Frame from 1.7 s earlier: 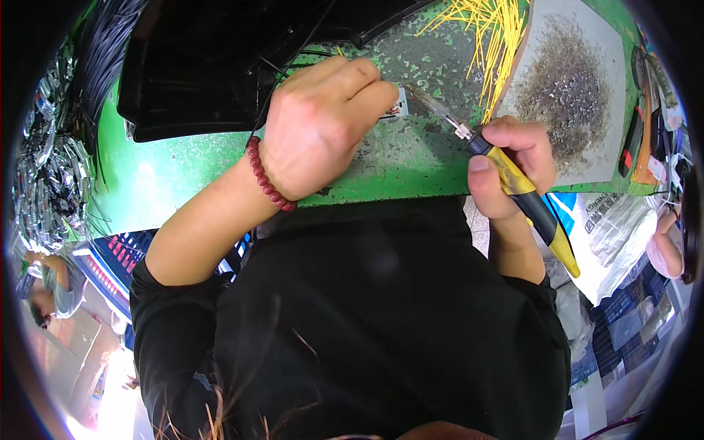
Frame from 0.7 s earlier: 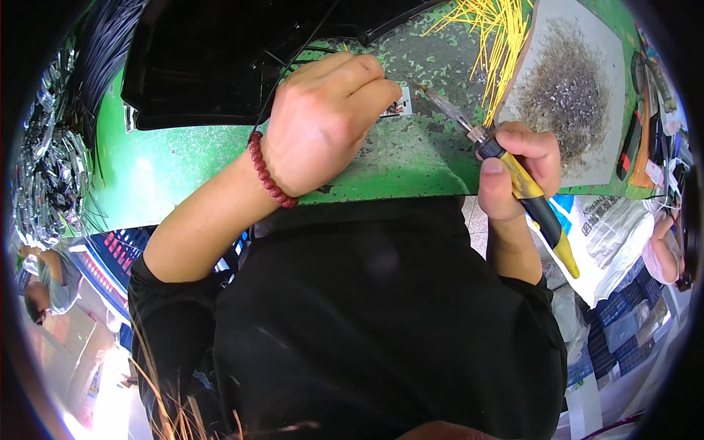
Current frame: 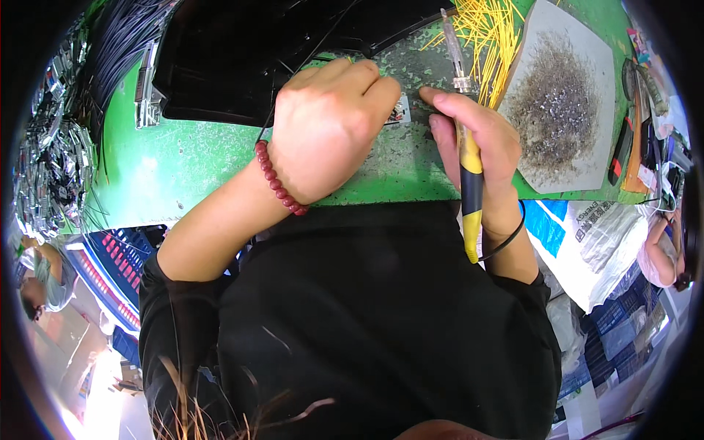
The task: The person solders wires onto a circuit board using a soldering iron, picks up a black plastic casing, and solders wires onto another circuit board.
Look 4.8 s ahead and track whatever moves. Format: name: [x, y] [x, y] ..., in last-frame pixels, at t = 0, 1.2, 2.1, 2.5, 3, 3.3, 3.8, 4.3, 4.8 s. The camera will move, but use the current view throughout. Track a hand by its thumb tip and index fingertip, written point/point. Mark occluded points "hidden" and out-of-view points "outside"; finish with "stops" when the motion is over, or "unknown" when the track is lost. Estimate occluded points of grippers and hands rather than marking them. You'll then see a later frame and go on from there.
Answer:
yellow and black soldering iron: [469, 148] [461, 148] [522, 178] [503, 180] [506, 181] [508, 182] [508, 170] [486, 139] [467, 145]
small white circuit board: [398, 111] [397, 108] [395, 107] [396, 107] [396, 107] [396, 107] [399, 104] [426, 98] [418, 86]
black plastic casing: [269, 38] [269, 38] [269, 38] [269, 38] [269, 38] [269, 38] [269, 38] [269, 38] [297, 24]
left hand: [376, 103]/[382, 97] [383, 90]/[378, 90] [382, 91]/[383, 89] unknown
right hand: [432, 115]/[431, 98] [416, 121]/[420, 101] [499, 159]/[493, 109] [465, 157]/[481, 141] [474, 166]/[492, 146] [471, 166]/[490, 146] [475, 152]/[503, 118] [434, 106]/[458, 79] [432, 111]/[441, 95]

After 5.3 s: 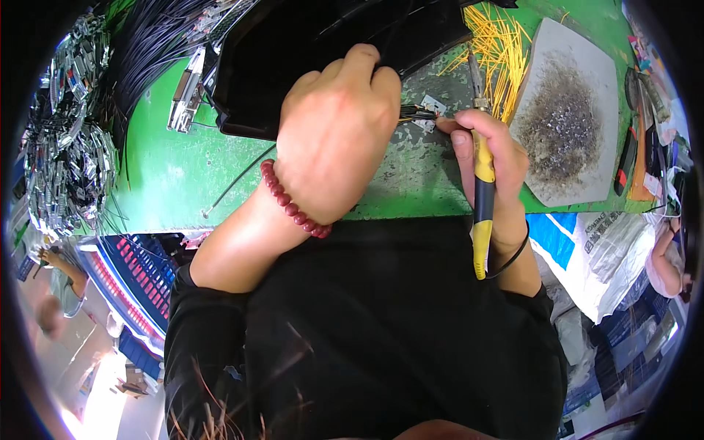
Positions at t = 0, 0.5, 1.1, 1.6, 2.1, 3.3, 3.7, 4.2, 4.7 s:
yellow and black soldering iron: [484, 165] [483, 164] [524, 188] [528, 182] [527, 178] [511, 176] [548, 180] [523, 208] [513, 205]
thin black wire: hidden [420, 73] [447, 153] [451, 163] [449, 169] [443, 165] [370, 80] [367, 71] [369, 70]
left hand: [373, 97]/[387, 77] [396, 133]/[429, 108] [417, 146]/[429, 137] [445, 162]/[440, 160] [451, 172]/[441, 167] [433, 156]/[428, 149] [419, 135]/[422, 132] [415, 118]/[414, 117] [417, 117]/[416, 116]
right hand: [448, 128]/[456, 118] [451, 126]/[459, 117] [465, 167]/[508, 136] [458, 175]/[516, 128] [456, 178]/[508, 129] [448, 165]/[483, 124] [534, 165]/[530, 115] [499, 193]/[514, 177] [479, 187]/[499, 172]

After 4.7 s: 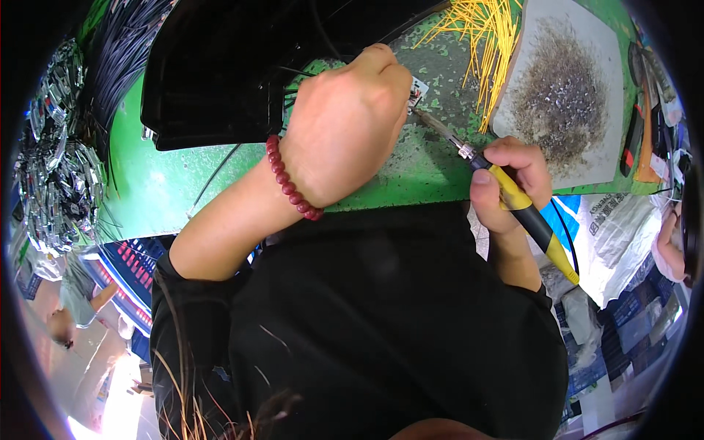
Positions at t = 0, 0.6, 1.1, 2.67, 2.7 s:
yellow and black soldering iron: [508, 189] [513, 188] [506, 189] [513, 179] [526, 172]
left hand: [393, 97]/[391, 95] [391, 96]/[389, 94] [391, 97]/[388, 93] [310, 93]/[349, 16] [299, 95]/[338, 16]
right hand: [469, 170]/[491, 153] [479, 172]/[502, 158] [470, 171]/[492, 155] [406, 105]/[451, 60] [409, 92]/[473, 30]

